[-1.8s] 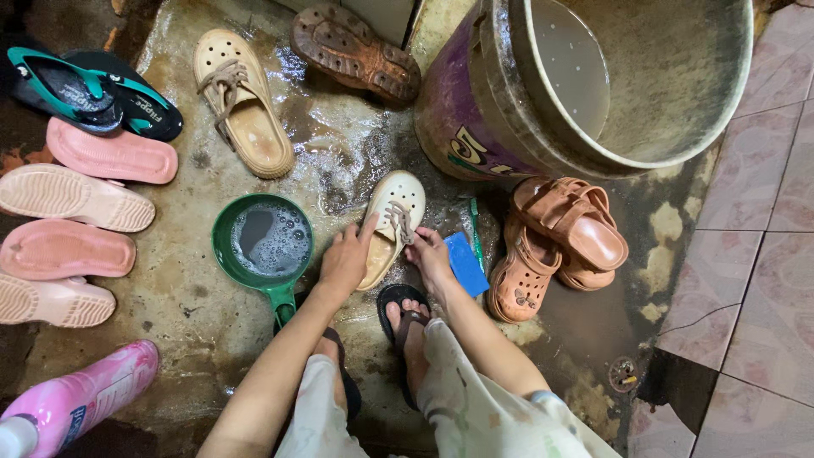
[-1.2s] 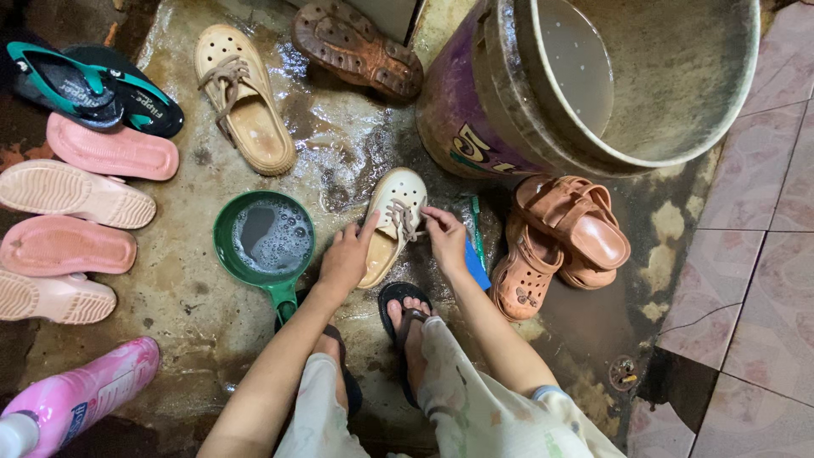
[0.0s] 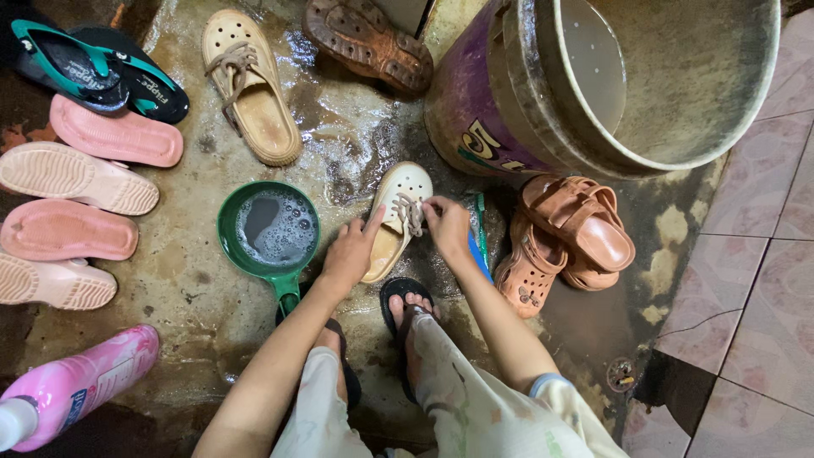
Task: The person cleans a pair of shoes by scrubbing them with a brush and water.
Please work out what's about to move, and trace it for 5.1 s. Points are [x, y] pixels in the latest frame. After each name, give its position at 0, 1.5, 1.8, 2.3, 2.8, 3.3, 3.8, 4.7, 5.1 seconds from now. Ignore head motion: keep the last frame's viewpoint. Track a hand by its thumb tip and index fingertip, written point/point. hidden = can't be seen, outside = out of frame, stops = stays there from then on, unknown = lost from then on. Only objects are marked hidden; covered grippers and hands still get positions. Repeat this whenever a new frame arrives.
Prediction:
cream lace-up clog: [396, 220] [392, 219] [393, 220] [392, 219] [387, 216] [389, 214] [391, 223] [376, 225] [366, 283]
blue scrub brush: [480, 258] [480, 258] [480, 258] [480, 258] [480, 258] [480, 258] [451, 255] [502, 250] [489, 304]
left hand: [356, 251]/[382, 206] [376, 216]/[372, 210] [378, 218]/[374, 213] [376, 216]/[372, 212] [375, 219]/[373, 212] [377, 222]/[378, 212] [372, 211]/[380, 197] [402, 214]/[403, 201] [381, 254]/[380, 234]
right hand: [427, 206]/[429, 203] [395, 222]/[393, 208] [401, 227]/[392, 213] [397, 214]/[405, 199] [401, 221]/[397, 210] [416, 180]/[418, 183] [438, 261]/[451, 241] [483, 259]/[486, 217] [473, 301]/[474, 265]

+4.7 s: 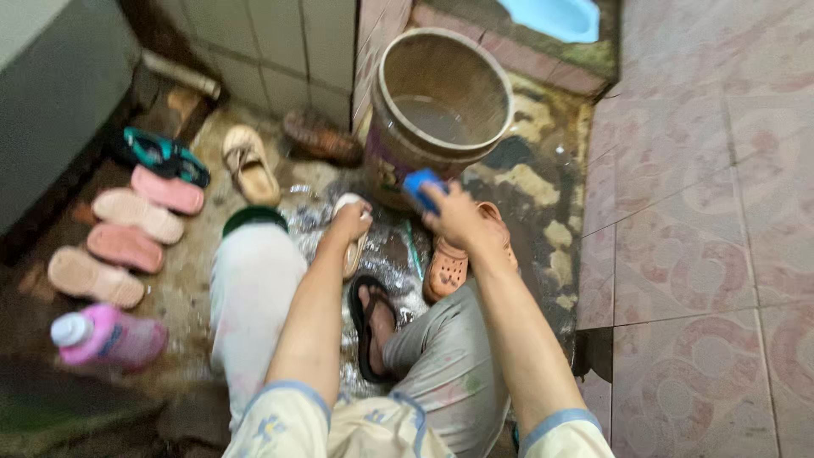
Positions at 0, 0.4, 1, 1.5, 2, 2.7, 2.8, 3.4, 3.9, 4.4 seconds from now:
cream lace-up clog: [351, 232] [349, 280] [353, 222] [376, 219] [383, 217] [368, 214] stops
blue scrub brush: [426, 192] [430, 243] [544, 245] [449, 265] [402, 265] [386, 249] [379, 226] [384, 242] [379, 219] [384, 220]
left hand: [371, 218]/[371, 208] [357, 252]/[354, 235] [362, 207]/[351, 184] [357, 271]/[349, 253] [376, 225]/[394, 184] [363, 196]/[369, 193] [366, 196]/[370, 195] [365, 199]/[369, 196] [364, 202]/[370, 202] [358, 208]/[367, 195]
right hand: [427, 219]/[422, 185] [429, 257]/[422, 227] [512, 239]/[518, 200] [440, 268]/[447, 252] [392, 287]/[396, 263] [383, 283]/[380, 255] [375, 257]/[378, 238] [382, 279]/[382, 253] [373, 248]/[376, 230] [376, 254]/[378, 235]

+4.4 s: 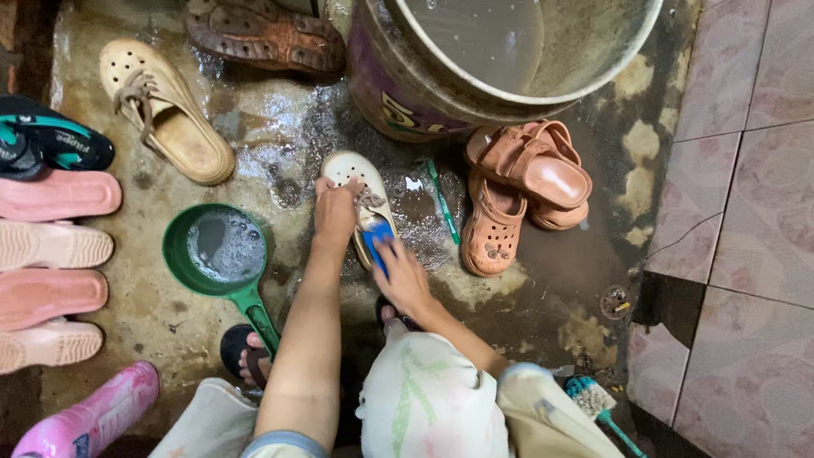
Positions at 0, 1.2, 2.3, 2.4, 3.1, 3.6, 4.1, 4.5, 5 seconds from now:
blue scrub brush: [379, 247] [370, 232] [393, 265] [382, 240] [394, 266] [395, 271] [381, 250] [392, 266] [446, 277]
left hand: [351, 202]/[360, 184] [363, 211]/[364, 196] [365, 210]/[363, 202] [366, 211]/[363, 204] [373, 212]/[370, 202] [368, 215]/[370, 209] [366, 217]/[366, 209] [372, 217]/[370, 207] [355, 218]/[370, 207]
right hand: [376, 265]/[377, 240] [364, 244]/[372, 217] [388, 287]/[388, 255] [375, 261]/[378, 231] [393, 294]/[393, 260] [394, 296]/[392, 264] [376, 278]/[377, 246] [393, 296]/[391, 263] [449, 293]/[452, 264]

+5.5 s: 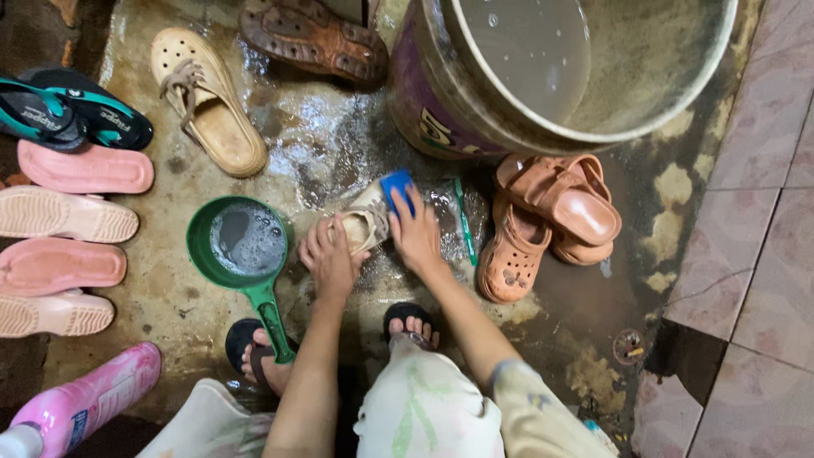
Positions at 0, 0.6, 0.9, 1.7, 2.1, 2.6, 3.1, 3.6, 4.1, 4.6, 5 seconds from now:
cream lace-up clog: [356, 225] [362, 218] [374, 220] [384, 222] [386, 232] [389, 213] [358, 201] [364, 233] [363, 234] [365, 241] [366, 219]
blue scrub brush: [401, 196] [401, 164] [420, 252] [412, 190] [416, 212] [242, 218] [300, 269] [347, 190] [351, 171] [357, 194] [360, 249]
left hand: [368, 254]/[336, 215] [371, 249]/[339, 212] [371, 258]/[341, 207] [378, 241]/[374, 234] [377, 253]/[380, 247] [377, 255]/[389, 246] [350, 253]/[369, 243] [351, 248]/[355, 231] [350, 253]/[355, 236] [356, 256]/[361, 241] [349, 247]/[358, 235]
right hand: [391, 221]/[394, 190] [393, 196]/[396, 165] [414, 268]/[419, 241] [406, 215]/[410, 183] [405, 235]/[411, 203] [246, 245]/[237, 237] [319, 295]/[277, 268] [341, 214]/[327, 182] [345, 190]/[332, 158] [349, 216]/[341, 183] [357, 272]/[349, 235]

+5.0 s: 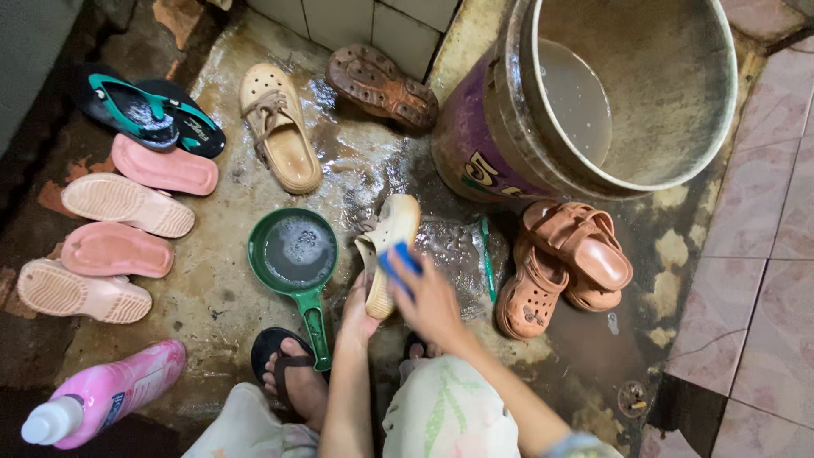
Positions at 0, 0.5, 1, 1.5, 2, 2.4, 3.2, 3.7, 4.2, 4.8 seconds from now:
cream lace-up clog: [389, 251] [395, 258] [418, 246] [412, 258] [406, 244] [406, 240] [403, 257] [410, 265] [407, 275] [408, 267]
blue scrub brush: [401, 268] [415, 187] [464, 310] [440, 221] [354, 223] [284, 249] [425, 237] [446, 239] [437, 234] [417, 217]
left hand: [370, 274]/[379, 264] [377, 279]/[378, 267] [405, 290]/[376, 253] [386, 289]/[379, 265] [380, 287]/[365, 267] [365, 280]/[346, 267] [378, 283]/[364, 274] [386, 287]/[376, 277] [392, 324]/[384, 286] [408, 302]/[394, 271]
right hand: [395, 289]/[392, 255] [406, 193]/[412, 169] [458, 312]/[472, 284] [426, 236]/[430, 212] [356, 250]/[342, 212] [292, 261]/[283, 247] [420, 262]/[420, 235] [436, 253]/[444, 230] [422, 254]/[425, 227] [406, 240]/[403, 216]

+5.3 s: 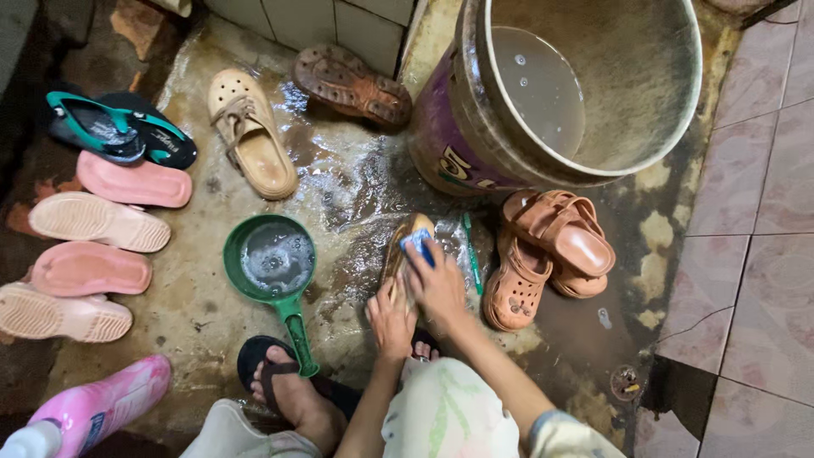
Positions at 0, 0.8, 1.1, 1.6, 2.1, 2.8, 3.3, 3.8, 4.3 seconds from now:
cream lace-up clog: [404, 265] [407, 260] [407, 260] [409, 262] [405, 265] [404, 265] [407, 262] [411, 265] [368, 251]
blue scrub brush: [421, 252] [423, 212] [433, 249] [419, 195] [421, 211] [413, 234] [426, 251] [427, 212] [421, 208]
left hand: [412, 308]/[397, 272] [409, 308]/[390, 268] [407, 308]/[393, 271] [409, 309]/[392, 269] [413, 309]/[398, 272] [412, 303]/[398, 273] [406, 307]/[397, 272] [407, 308]/[393, 270] [373, 278]/[347, 237]
right hand: [403, 272]/[404, 243] [413, 217]/[422, 195] [420, 258]/[434, 233] [413, 200]/[420, 180] [410, 226]/[411, 199] [401, 246]/[400, 218] [415, 265]/[420, 236] [422, 200]/[425, 185] [422, 202]/[421, 182]

